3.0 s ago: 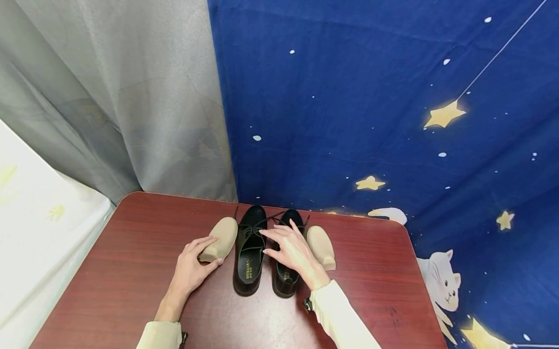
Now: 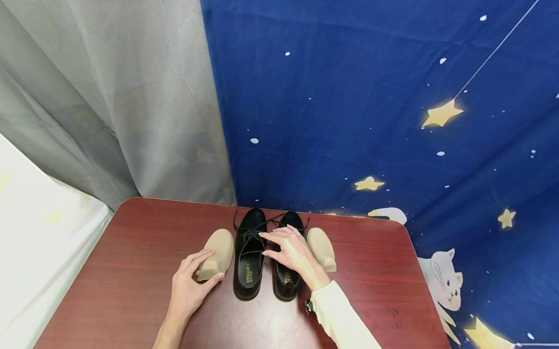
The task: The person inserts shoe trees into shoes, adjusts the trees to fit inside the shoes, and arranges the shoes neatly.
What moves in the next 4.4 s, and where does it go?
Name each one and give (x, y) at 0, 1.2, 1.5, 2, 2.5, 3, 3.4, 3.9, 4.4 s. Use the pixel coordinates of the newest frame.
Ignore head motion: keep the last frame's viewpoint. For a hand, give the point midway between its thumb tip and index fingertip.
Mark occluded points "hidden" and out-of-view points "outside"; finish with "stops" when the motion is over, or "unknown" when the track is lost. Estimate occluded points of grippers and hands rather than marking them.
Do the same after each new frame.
beige foam shoe tree: (217, 254) (221, 258) (223, 260) (227, 264) (229, 266) (227, 265) (229, 267) (233, 271) (237, 275)
left hand: (213, 264) (217, 268) (218, 269) (221, 273) (224, 274) (222, 276) (224, 280) (228, 282) (233, 288)

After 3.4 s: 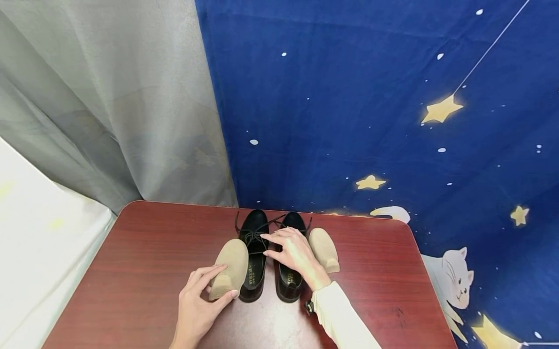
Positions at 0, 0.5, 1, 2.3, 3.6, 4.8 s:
beige foam shoe tree: (231, 269) (235, 272) (239, 276) (246, 282) (248, 281) (252, 277)
left hand: (226, 281) (231, 284) (235, 289) (242, 294) (247, 290) (248, 286)

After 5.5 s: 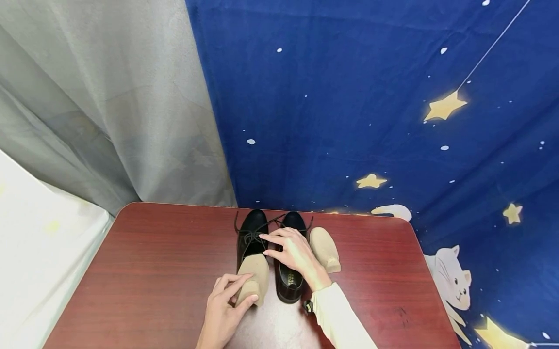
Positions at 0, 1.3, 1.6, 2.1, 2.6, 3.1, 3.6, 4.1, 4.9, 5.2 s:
beige foam shoe tree: (253, 278) (254, 276) (254, 273) (254, 273) (253, 271) (253, 270) (254, 269) (253, 268) stops
left hand: (250, 287) (252, 280) (252, 279) (251, 277) (246, 275) (245, 277) (243, 275) (239, 272) (239, 269) (239, 267)

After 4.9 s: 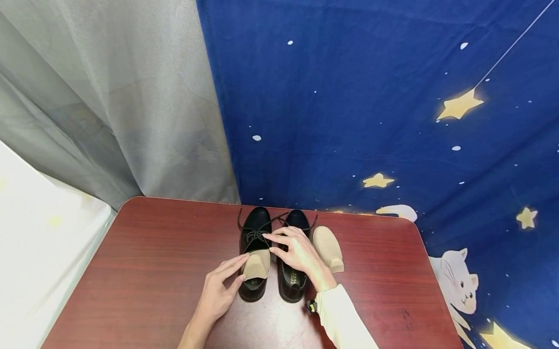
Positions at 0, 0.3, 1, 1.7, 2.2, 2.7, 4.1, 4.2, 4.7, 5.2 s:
beige foam shoe tree: (257, 264) (257, 263) (257, 261) (256, 259) (256, 258) (255, 256) stops
left hand: (241, 268) (242, 266) (242, 264) (242, 262) (242, 260) (240, 257) (245, 252) stops

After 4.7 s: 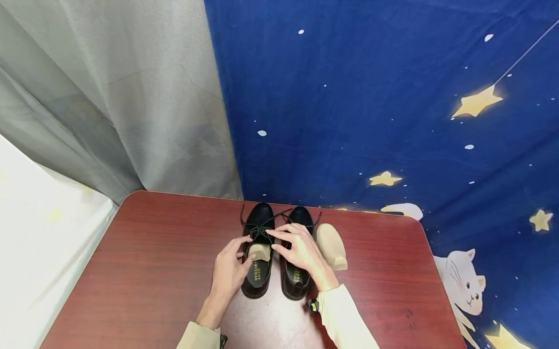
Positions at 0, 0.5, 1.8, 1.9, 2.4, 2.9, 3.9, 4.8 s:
left hand: (248, 248) (247, 247) (255, 244) (257, 245) (269, 252) (277, 254) (285, 255) (295, 255)
right hand: (265, 240) (266, 239) (284, 240) (287, 240) (293, 242) (301, 244) (315, 249) (323, 253)

